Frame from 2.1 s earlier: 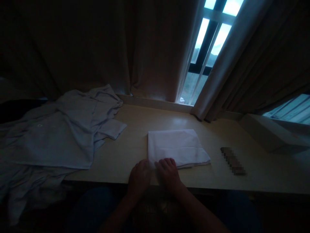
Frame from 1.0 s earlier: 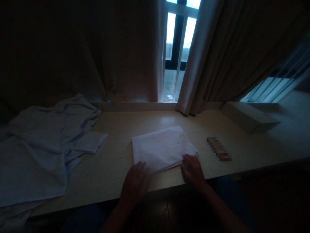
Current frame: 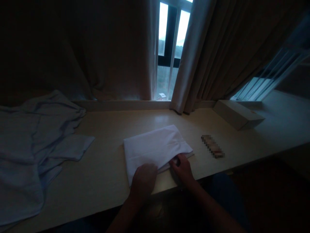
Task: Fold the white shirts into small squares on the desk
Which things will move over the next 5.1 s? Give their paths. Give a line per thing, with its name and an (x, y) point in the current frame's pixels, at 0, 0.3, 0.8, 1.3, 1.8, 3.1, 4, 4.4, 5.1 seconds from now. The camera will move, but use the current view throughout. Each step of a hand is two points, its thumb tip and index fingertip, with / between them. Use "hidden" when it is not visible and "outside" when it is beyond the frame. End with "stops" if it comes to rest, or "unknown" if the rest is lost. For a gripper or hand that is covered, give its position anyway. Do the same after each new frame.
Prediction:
folded white shirt: (155, 151) (155, 151) (155, 151) (155, 151) (156, 151) (156, 149) (158, 153) (159, 159) (159, 159)
left hand: (154, 173)/(158, 170) (154, 173)/(159, 169) (154, 173)/(158, 169) (152, 174)/(158, 168) (153, 174)/(158, 168) (155, 174)/(159, 169) (154, 178)/(160, 172) (160, 172)/(163, 161) (165, 175)/(165, 161)

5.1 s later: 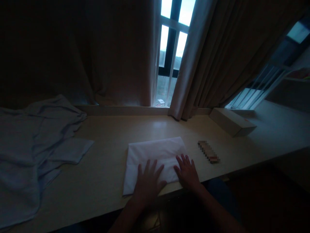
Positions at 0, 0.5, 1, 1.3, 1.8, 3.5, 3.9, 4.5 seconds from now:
folded white shirt: (157, 163) (154, 164) (153, 165) (154, 164) (159, 166) (147, 166) (147, 167) (156, 166)
left hand: (163, 179)/(163, 165) (130, 152)/(127, 149) (133, 147)/(132, 142) (132, 152)/(129, 144) (158, 183)/(159, 166) unknown

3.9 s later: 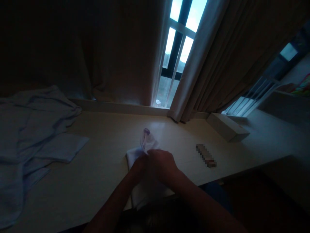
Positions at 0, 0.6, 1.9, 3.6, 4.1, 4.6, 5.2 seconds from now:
folded white shirt: (148, 168) (156, 168) (151, 167) (149, 172) (148, 175) (153, 169) (168, 171)
left hand: (154, 156)/(157, 155) (155, 157)/(159, 149) (154, 179)/(157, 176) (150, 185)/(154, 179) (123, 168)/(123, 169) (130, 171)/(130, 156) (147, 170)/(147, 159)
right hand: (151, 160)/(149, 159) (175, 148)/(171, 143) (140, 184)/(138, 178) (151, 211)/(154, 181) (148, 214)/(146, 192) (175, 183)/(170, 174) (186, 163)/(181, 163)

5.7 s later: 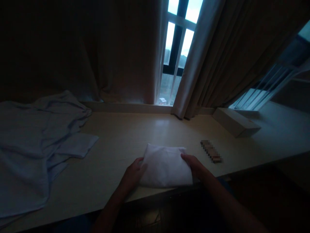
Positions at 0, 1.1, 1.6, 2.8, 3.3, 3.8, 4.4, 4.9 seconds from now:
folded white shirt: (166, 166) (166, 167) (164, 169) (164, 166) (164, 165) (163, 164) (162, 160) (162, 161)
left hand: (147, 164)/(146, 160) (150, 176)/(150, 176) (147, 171)/(143, 179) (147, 155)/(145, 163) (145, 154)/(143, 165) (148, 167)/(146, 172) (142, 164)/(140, 166) (143, 166)/(139, 166)
right hand: (181, 155)/(180, 159) (181, 152)/(180, 148) (181, 149)/(179, 151) (175, 143)/(175, 149) (175, 140)/(175, 146) unknown

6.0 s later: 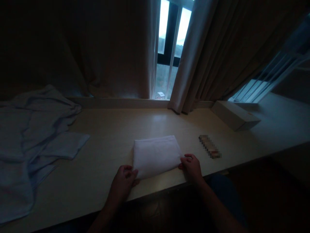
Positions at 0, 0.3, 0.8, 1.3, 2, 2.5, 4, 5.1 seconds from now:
folded white shirt: (156, 156) (156, 156) (156, 158) (155, 158) (153, 159) (153, 162) (152, 160) (152, 163)
left hand: (138, 169)/(133, 169) (139, 173)/(131, 169) (138, 170)/(133, 170) (136, 173)/(133, 168) (134, 164)/(133, 164) (134, 148)/(133, 151) (152, 165)/(145, 151) (142, 156)/(135, 148)
right hand: (181, 157)/(186, 156) (181, 157)/(186, 156) (181, 157)/(186, 155) (181, 156)/(185, 155) (155, 160)/(157, 147) (156, 156)/(158, 145) (146, 150)/(146, 142) (159, 146)/(160, 138)

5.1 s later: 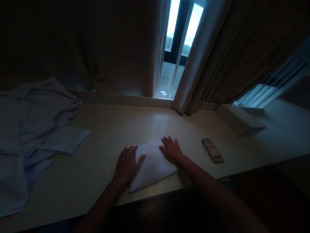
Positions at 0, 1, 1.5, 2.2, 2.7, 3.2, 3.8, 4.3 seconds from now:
folded white shirt: (153, 164) (153, 166) (154, 150) (155, 153) (155, 153) (155, 154) stops
left hand: (143, 157)/(136, 148) (137, 159)/(136, 155) (130, 167)/(140, 160) (162, 182)/(170, 173) (170, 189)/(174, 170) (169, 174)/(171, 172) (164, 173)/(165, 172) (135, 172)/(139, 169)
right hand: (161, 147)/(162, 139) (161, 158)/(160, 139) (173, 156)/(170, 155) (179, 150)/(179, 153) (178, 148)/(180, 154) (176, 153)/(175, 155) (178, 162)/(179, 170) (177, 163)/(179, 169)

